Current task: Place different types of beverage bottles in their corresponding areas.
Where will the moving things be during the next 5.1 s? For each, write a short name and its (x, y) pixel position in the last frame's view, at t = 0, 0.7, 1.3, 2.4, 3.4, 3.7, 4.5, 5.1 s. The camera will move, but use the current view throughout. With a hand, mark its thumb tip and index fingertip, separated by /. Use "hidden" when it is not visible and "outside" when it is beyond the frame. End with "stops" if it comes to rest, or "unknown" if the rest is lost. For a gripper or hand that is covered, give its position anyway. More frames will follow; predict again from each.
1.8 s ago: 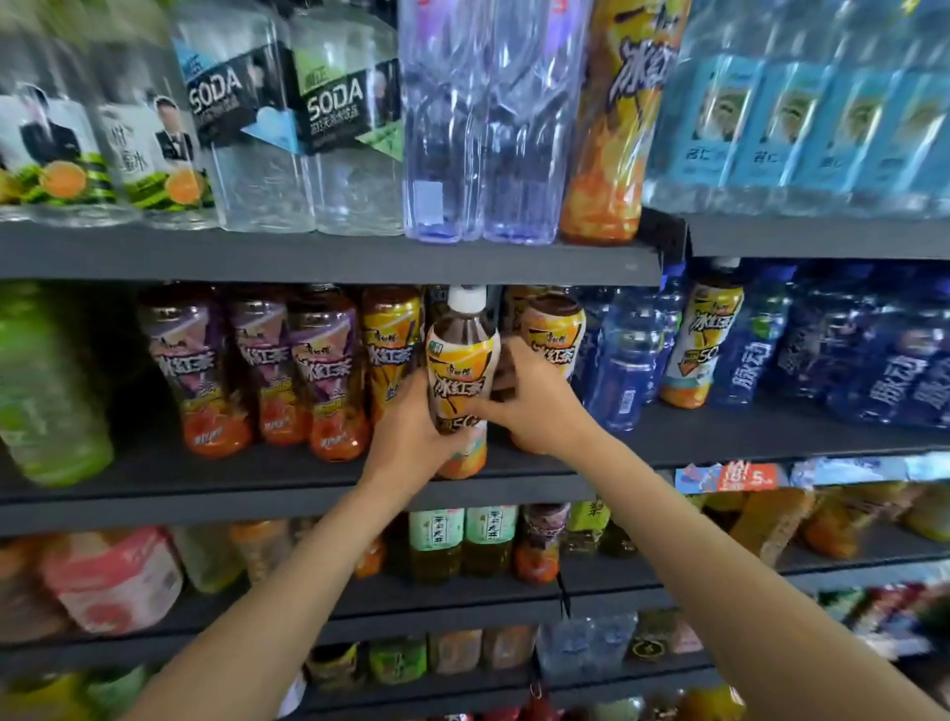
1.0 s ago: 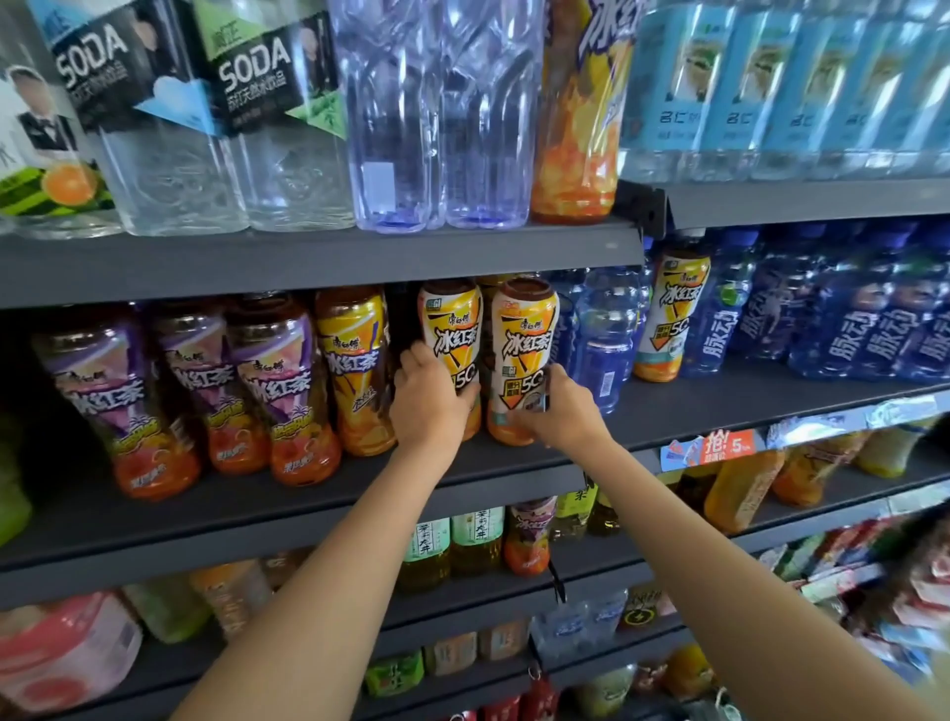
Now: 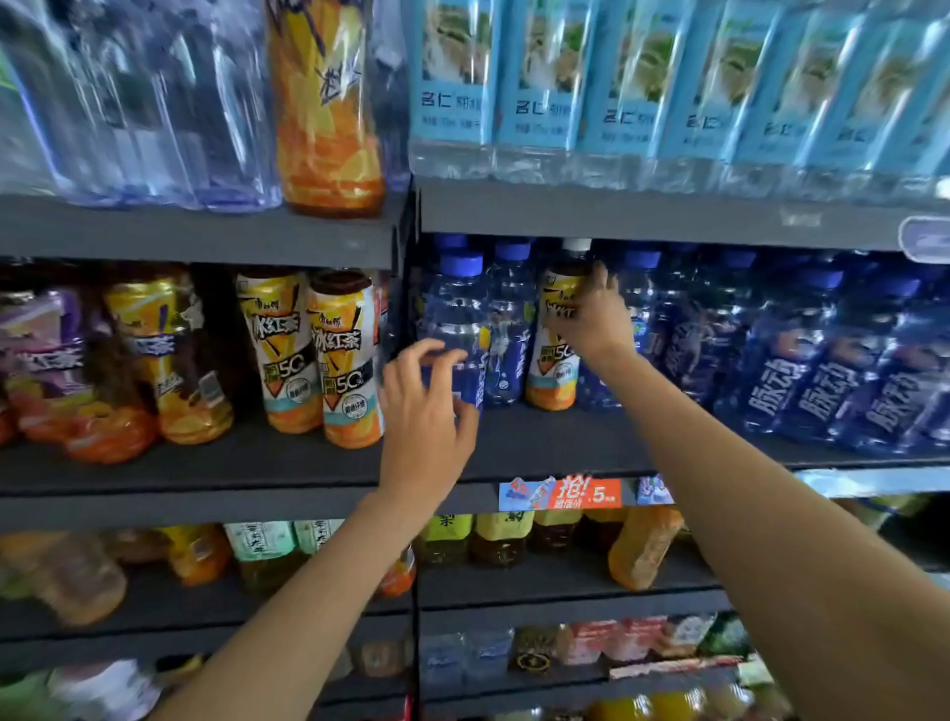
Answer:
yellow-and-white label iced tea bottle: (560, 330) (395, 385) (243, 372) (280, 348) stops
purple-label iced tea bottle: (398, 572) (398, 572) (398, 572) (384, 548) (45, 404) (93, 381) (125, 370) (88, 355)
left hand: (456, 395)/(457, 357) (450, 450)/(396, 377) (274, 394)/(221, 351) (276, 594)/(282, 554) outside (67, 434)/(41, 384) (92, 411)/(60, 374) (61, 409)/(22, 377)
right hand: (542, 312)/(597, 262) (343, 411)/(409, 299) (324, 379)/(356, 358) (353, 533)/(413, 499) outside/(100, 354) (48, 367)/(155, 325) (111, 415)/(189, 396) (88, 400)/(181, 371)

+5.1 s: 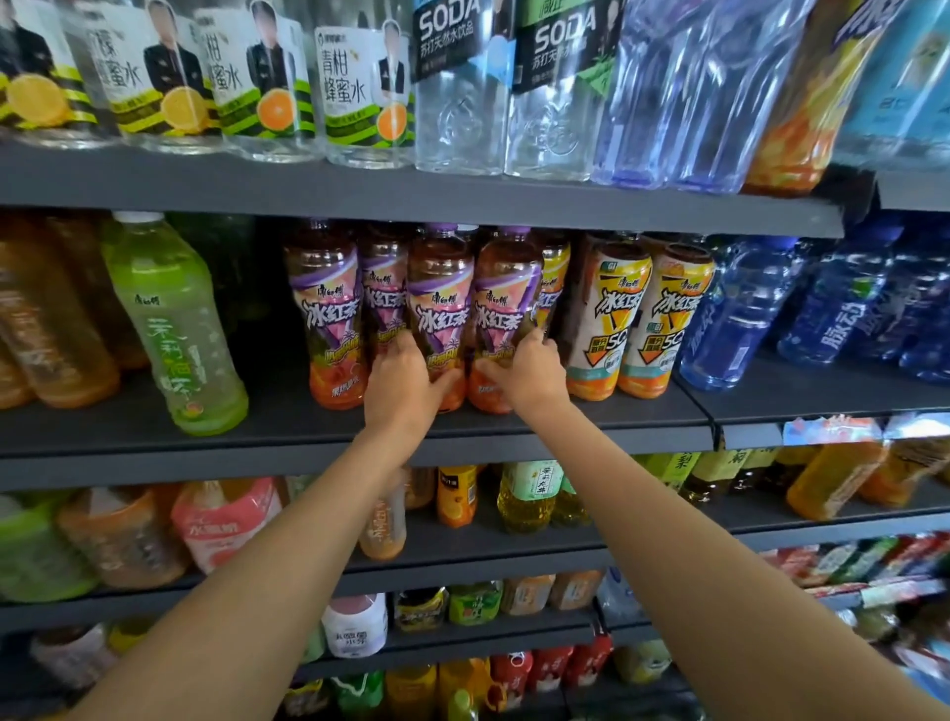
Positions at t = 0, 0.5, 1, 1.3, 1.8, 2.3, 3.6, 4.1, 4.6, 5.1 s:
orange juice bottle with yellow cap: (457, 495) (457, 495) (464, 485) (466, 547) (391, 434) outside outside outside outside outside
left hand: (456, 364)/(408, 339) (400, 510)/(404, 491) (382, 544)/(379, 523) (483, 613)/(441, 540) (449, 505)/(397, 462) outside outside outside outside outside
right hand: (478, 356)/(528, 332) (476, 513)/(489, 509) (440, 488)/(486, 460) (445, 583)/(470, 524) (377, 455)/(401, 356) outside outside outside outside outside

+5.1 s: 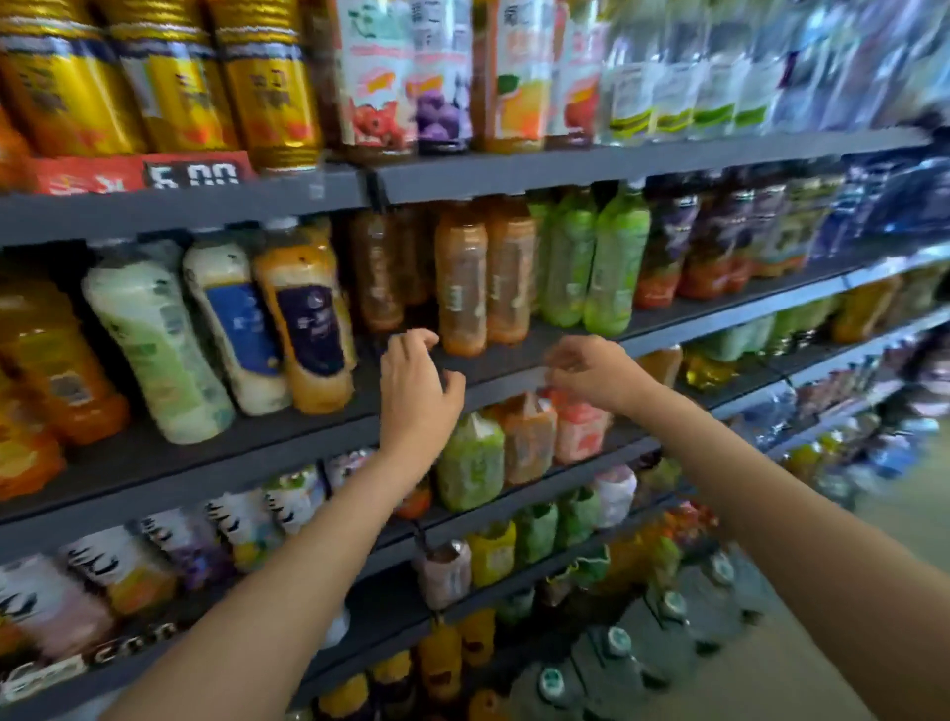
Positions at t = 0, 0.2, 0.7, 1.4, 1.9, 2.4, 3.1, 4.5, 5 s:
orange tea bottle with white cap: (861, 309) (861, 309) (861, 309) (861, 309) (870, 311) (932, 307) (931, 229) (590, 290) (485, 291)
left hand: (449, 362)/(431, 337) (675, 361)/(657, 333) (847, 303)/(852, 301) (912, 304)/(903, 287) (896, 309)/(875, 299) outside/(919, 286) outside/(912, 238) (627, 326)/(583, 307) (504, 325)/(467, 290)
right hand: (544, 374)/(542, 366) (745, 362)/(740, 359) (919, 327)/(910, 324) (918, 296)/(927, 285) (875, 296)/(872, 286) (947, 307)/(914, 292) outside/(933, 207) (625, 309)/(587, 275) (502, 303)/(504, 290)

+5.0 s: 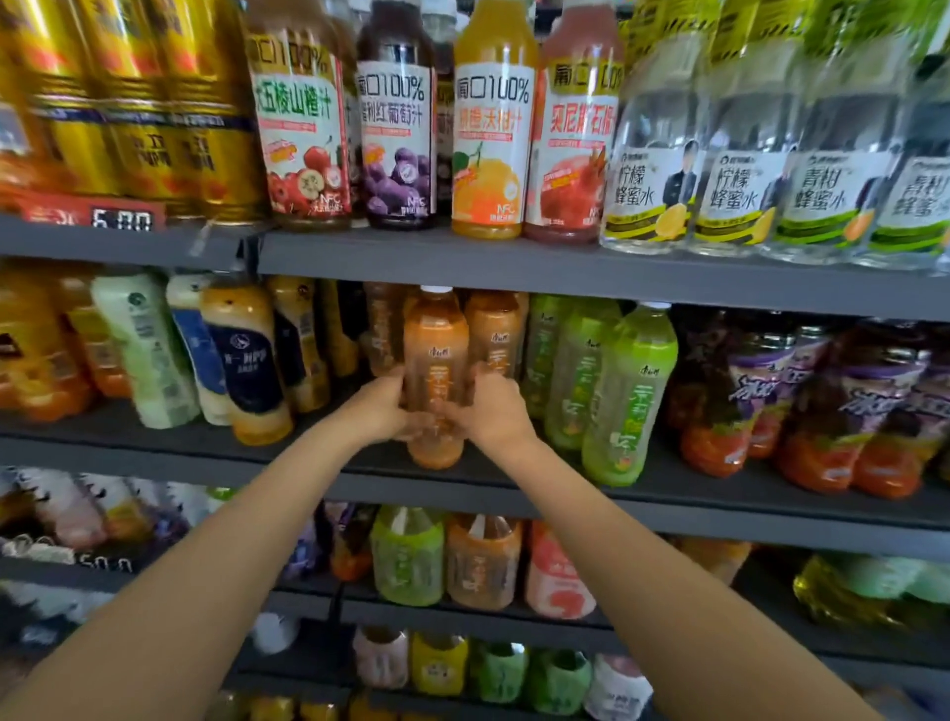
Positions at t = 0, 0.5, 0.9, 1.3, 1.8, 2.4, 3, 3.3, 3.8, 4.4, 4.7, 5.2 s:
orange tea bottle with white cap: (436, 378) (431, 357) (431, 357) (431, 357) (431, 357) hidden hidden hidden hidden hidden hidden hidden
orange tea bottle with white cap: (715, 557) (715, 557) (715, 557) (706, 575) (693, 647) (435, 392) (433, 366) (437, 354) (427, 371) stops
green tea bottle with white cap: (626, 555) (626, 555) (626, 555) (626, 555) (626, 555) (626, 555) (626, 555) (626, 555) (626, 555) (626, 551) (649, 586) (661, 460)
left hand: (440, 422)/(429, 369) (425, 394)/(398, 366) (619, 563)/(621, 540) (677, 603)/(666, 566) (730, 701)/(702, 631) (465, 433)/(434, 384) (438, 383)/(423, 348) (449, 373)/(412, 344) (566, 489)/(574, 475) (604, 581)/(593, 563) (646, 629)/(605, 564) (680, 547)/(647, 478)
right hand: (434, 398)/(459, 382) (496, 414)/(497, 421) (671, 525)/(696, 553) (705, 566)/(737, 531) (688, 676)/(690, 617) (403, 406)/(449, 362) (436, 382)/(458, 363) (519, 382)/(506, 387) (646, 487)/(633, 488) (613, 538)/(644, 517) (639, 616)/(652, 563) (662, 523)/(648, 441)

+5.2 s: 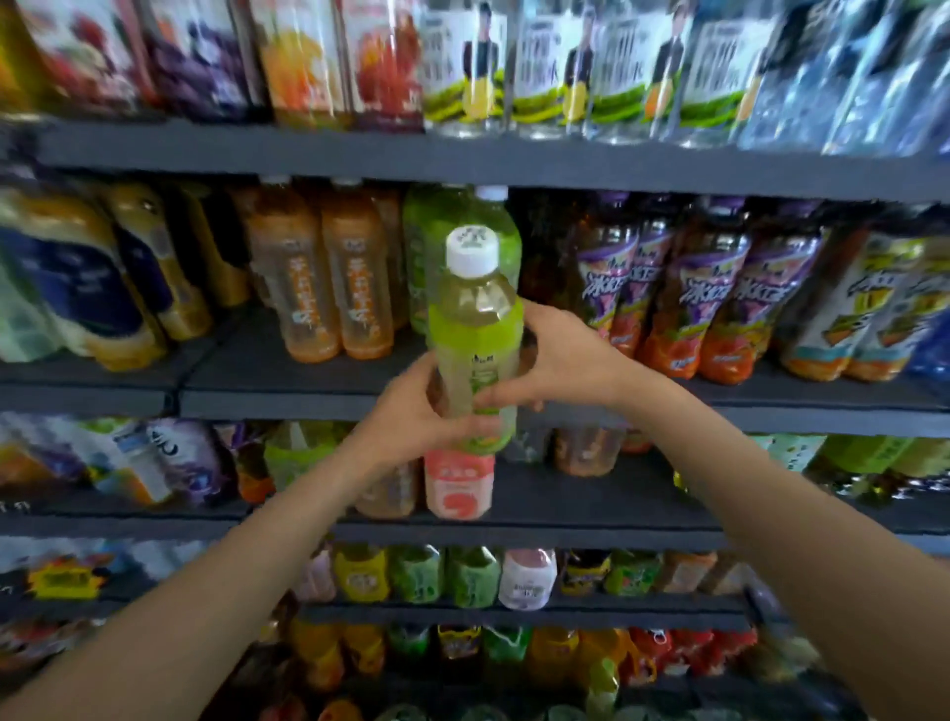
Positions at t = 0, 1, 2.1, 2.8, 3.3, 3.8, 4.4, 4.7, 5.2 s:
green tea bottle with white cap: (475, 342) (417, 284) stops
left hand: (502, 423)/(482, 367) (431, 313)/(408, 309) (873, 483)/(841, 449) outside outside outside outside outside outside
right hand: (476, 400)/(472, 328) (441, 317)/(501, 295) outside outside outside outside outside outside outside

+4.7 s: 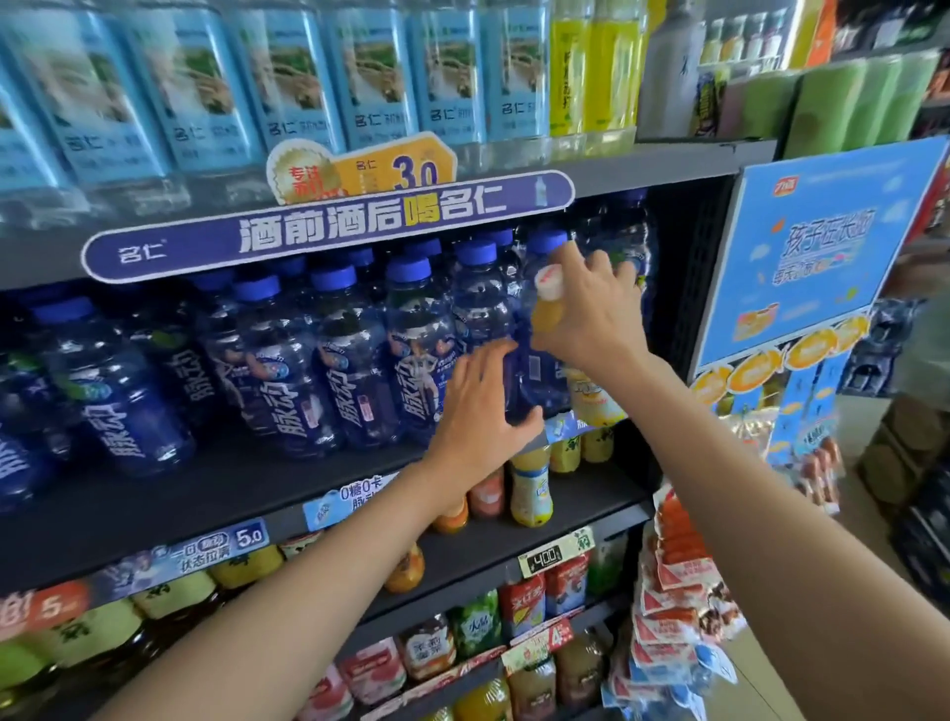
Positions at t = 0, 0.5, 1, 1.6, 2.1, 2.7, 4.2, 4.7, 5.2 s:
yellow drink bottle with blue label: (572, 349) outside hidden hidden hidden hidden hidden hidden hidden
left hand: (537, 401)/(513, 341) (0, 571)/outside unknown
right hand: (527, 331)/(559, 265) outside unknown

